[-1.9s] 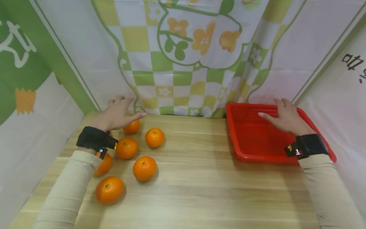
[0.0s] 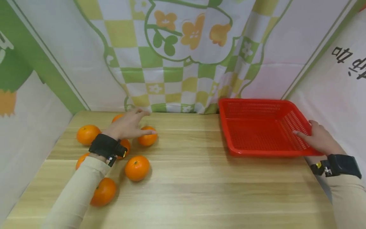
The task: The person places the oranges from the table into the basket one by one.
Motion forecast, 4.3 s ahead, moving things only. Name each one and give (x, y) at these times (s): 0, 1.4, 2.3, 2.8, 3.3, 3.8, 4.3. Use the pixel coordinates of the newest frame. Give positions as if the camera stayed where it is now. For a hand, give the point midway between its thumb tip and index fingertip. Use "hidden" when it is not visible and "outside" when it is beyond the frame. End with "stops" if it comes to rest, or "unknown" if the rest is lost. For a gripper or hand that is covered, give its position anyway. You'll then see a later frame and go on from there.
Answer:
red plastic basket: (265, 128) (265, 128) (259, 129) (254, 129) (251, 129) (244, 130) (238, 130)
left hand: (149, 123) (152, 133) (153, 136) (153, 137) (153, 139) stops
right hand: (294, 128) (299, 129) (292, 129) (288, 129) (286, 130) (279, 130) (272, 129)

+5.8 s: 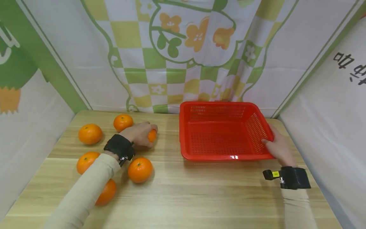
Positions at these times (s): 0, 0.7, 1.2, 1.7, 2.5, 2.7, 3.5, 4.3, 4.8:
red plastic basket: (224, 132) (218, 131) (214, 131) (210, 131) (205, 132) (205, 132) (202, 133) stops
small orange: (149, 135) (148, 130) (149, 128) (151, 123) (160, 119) (164, 116) (182, 117) (195, 120) (201, 122)
left hand: (150, 139) (150, 134) (151, 131) (153, 126) (160, 121) (165, 121) (182, 121) (194, 124) (200, 127)
right hand: (259, 130) (254, 130) (251, 130) (248, 130) (242, 131) (242, 130) (239, 131) (240, 131) (237, 137)

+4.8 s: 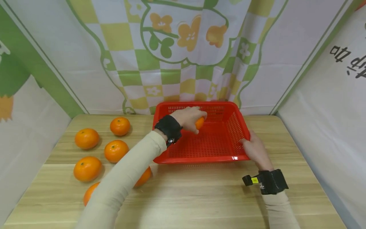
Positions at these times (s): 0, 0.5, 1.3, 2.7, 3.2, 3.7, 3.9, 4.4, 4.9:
small orange: (198, 122) (202, 122) (215, 123) (220, 127) (221, 127) (217, 126) stops
left hand: (196, 127) (201, 126) (213, 127) (219, 130) (220, 130) (222, 127) (223, 125) (215, 121) (211, 126)

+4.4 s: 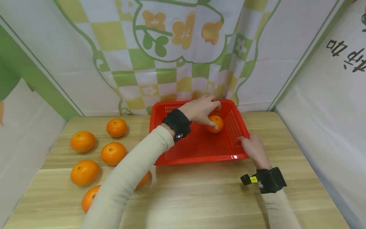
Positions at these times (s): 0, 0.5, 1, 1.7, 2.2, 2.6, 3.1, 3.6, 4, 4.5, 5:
left hand: (212, 120) (209, 125) (199, 127) (180, 132) (173, 138) (166, 142) (155, 151) (141, 165) (145, 171) (144, 173) (147, 174)

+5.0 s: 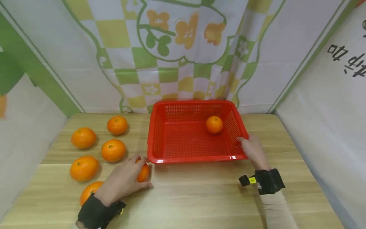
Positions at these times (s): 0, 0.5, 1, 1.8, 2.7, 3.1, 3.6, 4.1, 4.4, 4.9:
orange: (139, 172) (139, 171) (140, 171) (139, 171) (135, 169) (134, 167) (139, 164) (141, 158) (145, 155) (155, 152)
left hand: (147, 172) (147, 171) (146, 170) (145, 170) (141, 167) (139, 165) (146, 163) (148, 158) (151, 156) (161, 154)

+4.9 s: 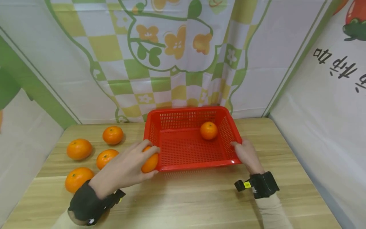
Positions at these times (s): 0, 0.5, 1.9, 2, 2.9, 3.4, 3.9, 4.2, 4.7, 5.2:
orange: (147, 160) (153, 157) (176, 148) (177, 148) (182, 141) (188, 138) (195, 139) (198, 141) (203, 147) (210, 146)
left hand: (155, 161) (159, 158) (180, 152) (181, 153) (185, 146) (190, 142) (196, 143) (199, 145) (204, 151) (210, 151)

